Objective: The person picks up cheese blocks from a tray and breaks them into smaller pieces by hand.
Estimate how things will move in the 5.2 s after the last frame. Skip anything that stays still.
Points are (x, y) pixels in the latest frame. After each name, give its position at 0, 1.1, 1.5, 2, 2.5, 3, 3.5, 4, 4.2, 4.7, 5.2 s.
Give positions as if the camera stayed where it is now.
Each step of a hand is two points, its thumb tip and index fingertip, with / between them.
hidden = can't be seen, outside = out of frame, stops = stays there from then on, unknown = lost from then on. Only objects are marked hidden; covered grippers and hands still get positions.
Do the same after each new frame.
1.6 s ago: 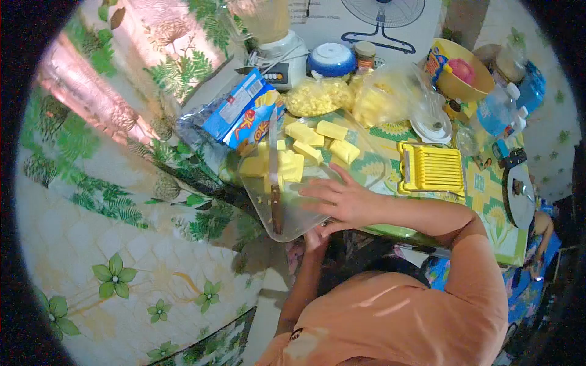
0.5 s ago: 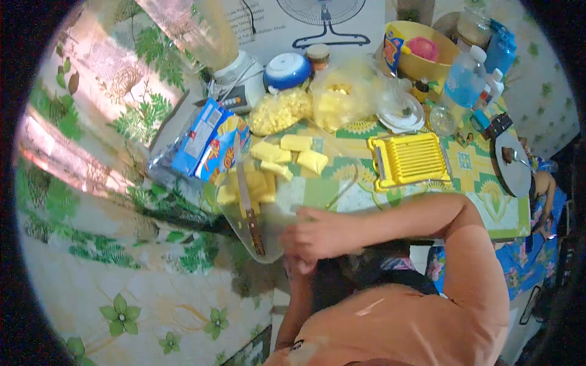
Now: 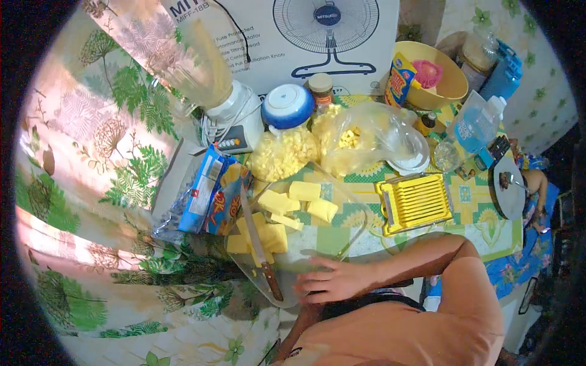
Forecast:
yellow cheese block: (322, 210) (322, 210) (322, 210) (322, 210) (322, 210) (322, 210) (322, 210) hidden hidden hidden (245, 176)
left hand: (301, 280)/(304, 271) (308, 295)/(313, 290) (300, 312)/(305, 308) (295, 304)/(300, 302) (291, 315)/(295, 314) (289, 307)/(293, 305) (275, 337)/(274, 333) (219, 212)/(204, 188) (214, 200)/(195, 175) (209, 201)/(198, 179) (191, 182)/(207, 176)
right hand: (323, 298)/(304, 299) (314, 303)/(291, 289) (314, 301)/(290, 287) (312, 311)/(292, 299) (305, 323)/(284, 314) (271, 322)/(257, 304) (228, 277)/(222, 249) (253, 223)/(247, 187) (263, 226)/(254, 192) (263, 214)/(253, 194) (201, 173)/(202, 156)

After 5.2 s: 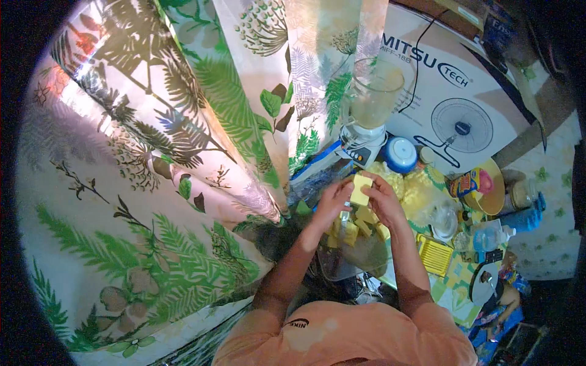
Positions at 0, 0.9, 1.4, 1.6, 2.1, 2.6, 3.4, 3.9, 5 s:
yellow cheese block: (362, 189) (349, 175) (347, 174) (345, 174) (345, 170) (342, 165) (341, 164) (346, 151) (352, 155)
left hand: (350, 186)/(353, 183) (338, 171)/(344, 168) (336, 169)/(341, 171) (333, 169)/(339, 171) (336, 170)/(341, 166) (335, 164)/(339, 161) (332, 160)/(336, 158) (335, 137)/(341, 141) (341, 139)/(349, 142)
right hand: (365, 189)/(363, 175) (352, 178)/(352, 155) (346, 184)/(348, 155) (345, 183)/(346, 154) (344, 178)/(346, 151) (342, 171)/(344, 145) (342, 168)/(344, 140) (348, 155)/(350, 128) (357, 152)/(357, 132)

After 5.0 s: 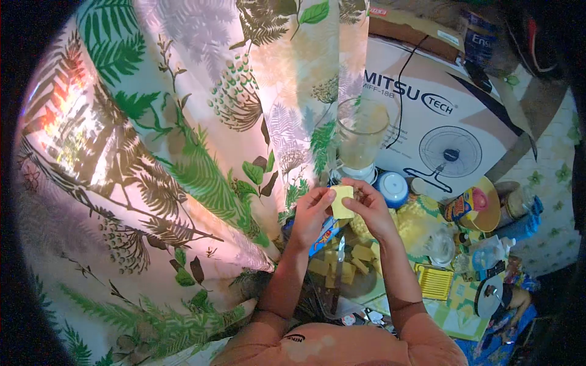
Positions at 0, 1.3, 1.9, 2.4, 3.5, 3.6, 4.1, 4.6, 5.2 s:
yellow cheese block: (342, 201) (352, 198) (358, 203) (355, 214) (363, 216) (364, 219) (371, 242) (369, 263) (370, 273)
left hand: (328, 190)/(337, 192) (347, 207)/(351, 193) (352, 212)/(355, 197) (350, 223)/(354, 207) (358, 224)/(363, 210) (359, 227)/(364, 213) (365, 252)/(371, 236) (365, 271)/(369, 258) (365, 279)/(369, 269)
right hand: (345, 202)/(344, 181) (356, 213)/(355, 178) (364, 217)/(361, 184) (360, 226)/(359, 194) (369, 228)/(365, 199) (369, 230)/(366, 201) (376, 255)/(372, 225) (372, 273)/(370, 249) (375, 282)/(372, 259)

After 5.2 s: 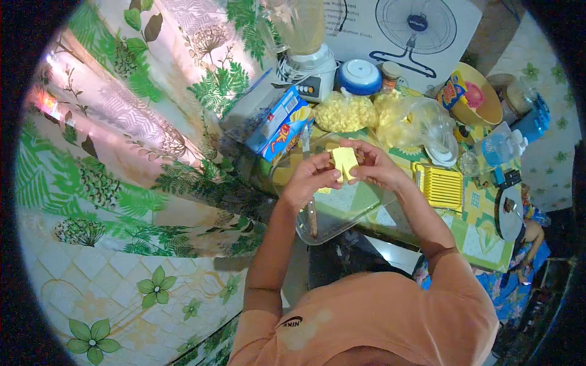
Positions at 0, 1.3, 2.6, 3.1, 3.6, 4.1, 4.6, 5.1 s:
yellow cheese block: (344, 163) (365, 169) (352, 173) (346, 174) (352, 166) (357, 163) (369, 159) (360, 172)
left hand: (338, 170)/(343, 159) (349, 166)/(352, 161) (348, 185)/(338, 176) (296, 258)/(294, 258) (312, 279)/(309, 280) (303, 269)/(300, 271) (305, 249)/(304, 251) (339, 195)/(339, 189)
right hand: (353, 173)/(342, 143) (370, 179)/(361, 152) (359, 186)/(353, 166) (352, 184)/(347, 166) (358, 177)/(357, 159) (364, 174)/(362, 160) (369, 169)/(369, 152) (364, 181)/(361, 169)

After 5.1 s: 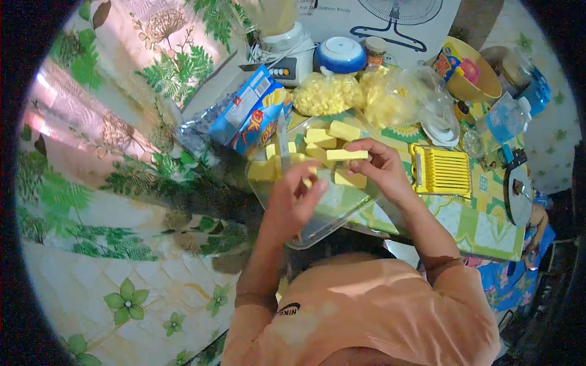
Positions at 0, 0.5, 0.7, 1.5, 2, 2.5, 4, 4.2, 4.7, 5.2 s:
yellow cheese block: (347, 155) (355, 152) (354, 150) (355, 153) (340, 171) hidden hidden hidden (323, 170) (316, 173)
left hand: (322, 185)/(321, 178) (339, 155)/(340, 160) (340, 157)/(341, 159) (335, 158)/(342, 148) (334, 174)/(337, 150) (301, 180)/(301, 177) (266, 178)/(276, 172) (265, 184)/(276, 184) (282, 186)/(292, 179) (287, 189)/(295, 176)
right hand: (353, 166)/(348, 151) (354, 158)/(353, 145) (356, 156)/(357, 141) (365, 148)/(354, 145) (340, 165)/(334, 169) (306, 188)/(314, 183) (325, 184)/(326, 177) (328, 184)/(328, 179) (319, 184)/(311, 171) (313, 181)/(306, 169)

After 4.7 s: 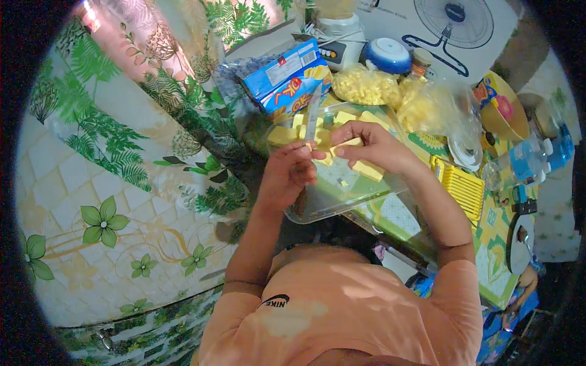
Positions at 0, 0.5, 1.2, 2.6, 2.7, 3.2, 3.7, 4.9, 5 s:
yellow cheese block: (347, 145) (340, 144) (335, 146) (331, 146) hidden hidden hidden hidden hidden
left hand: (303, 148)/(314, 146) (307, 150)/(319, 143) (320, 148)/(326, 143) (316, 152)/(322, 146) (306, 146)/(313, 141) (301, 151)/(309, 146) (323, 155)/(330, 159) (313, 162)/(318, 134) (322, 167)/(321, 135)
right hand: (340, 156)/(335, 143) (335, 150)/(331, 138) (336, 150)/(328, 141) (336, 151)/(333, 153) (338, 159)/(338, 159) (340, 171)/(339, 163) (330, 164)/(327, 150) (332, 166)/(330, 158) (334, 162)/(333, 155)

